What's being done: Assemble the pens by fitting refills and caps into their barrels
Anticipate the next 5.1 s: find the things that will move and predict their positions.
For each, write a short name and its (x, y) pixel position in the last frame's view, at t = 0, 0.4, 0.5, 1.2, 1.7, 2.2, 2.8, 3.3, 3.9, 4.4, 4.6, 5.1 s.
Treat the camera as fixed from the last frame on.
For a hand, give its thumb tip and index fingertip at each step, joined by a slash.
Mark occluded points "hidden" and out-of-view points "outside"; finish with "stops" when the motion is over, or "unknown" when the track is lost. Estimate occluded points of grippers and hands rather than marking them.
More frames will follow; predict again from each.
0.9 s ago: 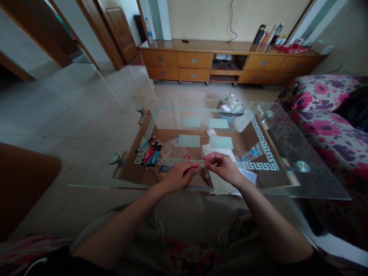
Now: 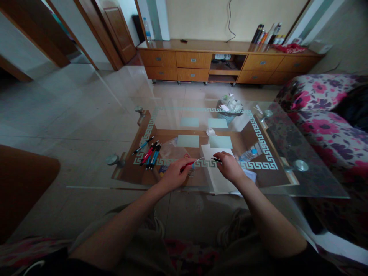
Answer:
black pen grip cap: (217, 159) (217, 160) (219, 158) (213, 153) (210, 156) (203, 162) (203, 164) (201, 166) (201, 167) (201, 168) (201, 169) (203, 166)
left hand: (191, 166)/(197, 162) (191, 166)/(197, 161) (191, 166)/(197, 161) (192, 166)/(198, 161) (192, 167)/(199, 162) (194, 168)/(198, 164) (194, 170)/(199, 165) (194, 170)/(197, 170) (195, 170)/(196, 176) (197, 173)/(197, 172) (196, 172)/(196, 170) (196, 169)/(195, 166)
right hand: (219, 163)/(213, 157) (221, 162)/(214, 157) (221, 161)/(216, 154) (219, 150)/(218, 149) (215, 153)/(215, 151) (209, 161)/(209, 158) (208, 164)/(208, 162) (207, 164)/(206, 164) (205, 165)/(206, 167) (206, 163)/(207, 172) (206, 164)/(208, 176) (207, 164)/(209, 172)

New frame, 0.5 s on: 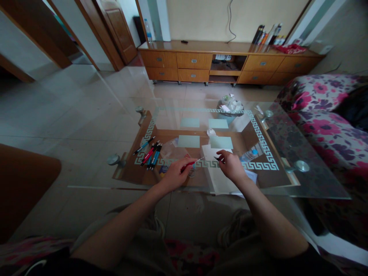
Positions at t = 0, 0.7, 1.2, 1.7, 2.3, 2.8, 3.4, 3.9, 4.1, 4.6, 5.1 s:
black pen grip cap: (220, 159) (214, 154) (211, 156) (204, 162) (204, 164) (202, 166) (201, 167) (202, 168) (202, 169) (203, 166) (206, 163)
left hand: (192, 166)/(198, 161) (193, 167)/(199, 162) (193, 167)/(200, 162) (195, 169)/(199, 165) (195, 170)/(200, 165) (195, 171)/(198, 170) (196, 170)/(196, 177) (198, 173)/(197, 172) (196, 173)/(197, 171) (196, 169)/(195, 166) (194, 164)/(193, 160)
right hand: (221, 161)/(216, 154) (220, 150)/(219, 149) (216, 154)/(216, 152) (210, 161)/(210, 158) (209, 164)/(208, 162) (207, 165)/(207, 164) (206, 166)/(207, 167) (207, 163)/(208, 172) (206, 164)/(208, 176) (208, 164)/(209, 172) (211, 160)/(213, 171)

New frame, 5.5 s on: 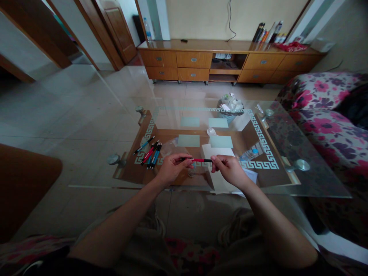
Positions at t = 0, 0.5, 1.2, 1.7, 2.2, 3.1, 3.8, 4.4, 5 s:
red pen barrel: (194, 160) (193, 157) (193, 158) (193, 157) (195, 157) (205, 166) (256, 159) stops
black pen grip cap: (208, 161) (206, 160) (205, 163) (206, 160) (208, 158) (208, 153) (250, 147) (251, 147) hidden
left hand: (192, 161)/(192, 157) (187, 155)/(187, 148) (186, 155)/(188, 148) (186, 155)/(187, 152) (189, 159)/(188, 155) (204, 180)/(204, 170) (190, 162)/(193, 160) (185, 159)/(188, 158) (158, 151)/(157, 149)
right hand: (213, 157)/(214, 170) (210, 160)/(210, 170) (208, 165)/(208, 173) (209, 161)/(208, 167) (212, 156)/(210, 164) (203, 168)/(203, 165) (254, 155)/(255, 154) (257, 158)/(255, 155) (249, 150)/(246, 147)

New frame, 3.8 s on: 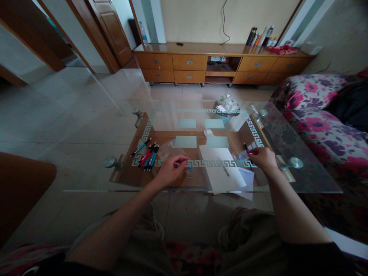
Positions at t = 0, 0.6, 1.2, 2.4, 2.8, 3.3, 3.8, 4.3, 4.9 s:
red pen barrel: (145, 157) (145, 157) hidden (147, 156) (162, 160) (188, 168) (194, 165) stops
black pen grip cap: hidden hidden hidden hidden hidden (199, 167) (206, 164) (204, 165) (202, 165)
left hand: (187, 162)/(189, 161) (182, 159)/(185, 159) (155, 153)/(154, 151) (152, 157)/(148, 158) (152, 150)/(149, 153) (189, 171)/(193, 166) (187, 169)/(190, 164) stops
right hand: (249, 154)/(250, 153) (252, 157)/(250, 154) (245, 150)/(242, 147) (237, 151)/(236, 149) (236, 151)/(236, 149) (203, 170)/(200, 164) (208, 157)/(211, 172) (205, 160)/(207, 173) (204, 161)/(207, 173)

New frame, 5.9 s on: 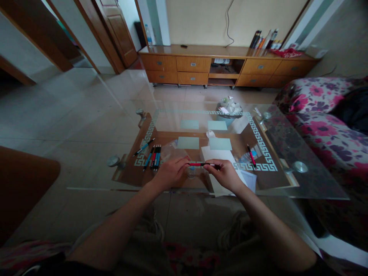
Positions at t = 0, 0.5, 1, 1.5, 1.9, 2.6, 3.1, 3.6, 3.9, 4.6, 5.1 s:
red pen barrel: (195, 164) (195, 168) (194, 167) (194, 168) (193, 167) (192, 168) hidden hidden hidden (192, 166) (184, 169)
black pen grip cap: (207, 164) (204, 168) (203, 167) (203, 166) (206, 162) (208, 160) (220, 160) (219, 162) (220, 162) hidden hidden
thin white pen refill: hidden hidden hidden hidden (201, 165) (202, 164) (205, 162) (206, 164) (206, 161) (209, 162) (209, 172)
left hand: (188, 166)/(189, 165) (189, 171)/(194, 167) (188, 171)/(193, 167) (189, 172)/(194, 167) (190, 171)/(193, 167) (186, 173)/(198, 164) (186, 172)/(199, 164) (186, 173)/(199, 166) (188, 174)/(199, 164) (190, 172)/(198, 162) (187, 162)/(186, 160)
right hand: (206, 166)/(203, 168) (208, 163)/(208, 177) (207, 165)/(206, 173) (207, 165)/(207, 165) (211, 163)/(212, 158) (213, 158)/(214, 156) (222, 154)/(221, 153) (210, 161)/(209, 161) (209, 163)/(210, 160) (216, 154)/(215, 157) (209, 163)/(211, 165)

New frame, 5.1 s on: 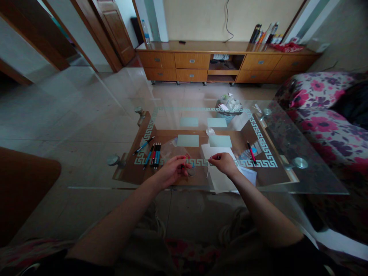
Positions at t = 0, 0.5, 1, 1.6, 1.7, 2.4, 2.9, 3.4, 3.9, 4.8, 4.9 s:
red pen barrel: (184, 166) (183, 167) (183, 167) (193, 163) (195, 168) (185, 157) (185, 155) (186, 164) (187, 166) stops
left hand: (186, 160)/(186, 158) (185, 162)/(184, 159) (185, 162)/(184, 160) (193, 166)/(198, 159) (197, 172)/(203, 169) (189, 160)/(190, 158) (188, 157)/(187, 155) (189, 166)/(188, 157) (190, 168)/(190, 160) (180, 162)/(182, 154) (180, 161)/(182, 154)
right hand: (209, 160)/(211, 162) (212, 161)/(212, 162) (220, 160)/(216, 155) (206, 157)/(200, 159) (203, 162)/(197, 163) (203, 164)/(202, 159) (204, 160)/(206, 159) (201, 167)/(197, 167) (199, 171)/(194, 166) (223, 166)/(220, 162) (221, 167)/(221, 165)

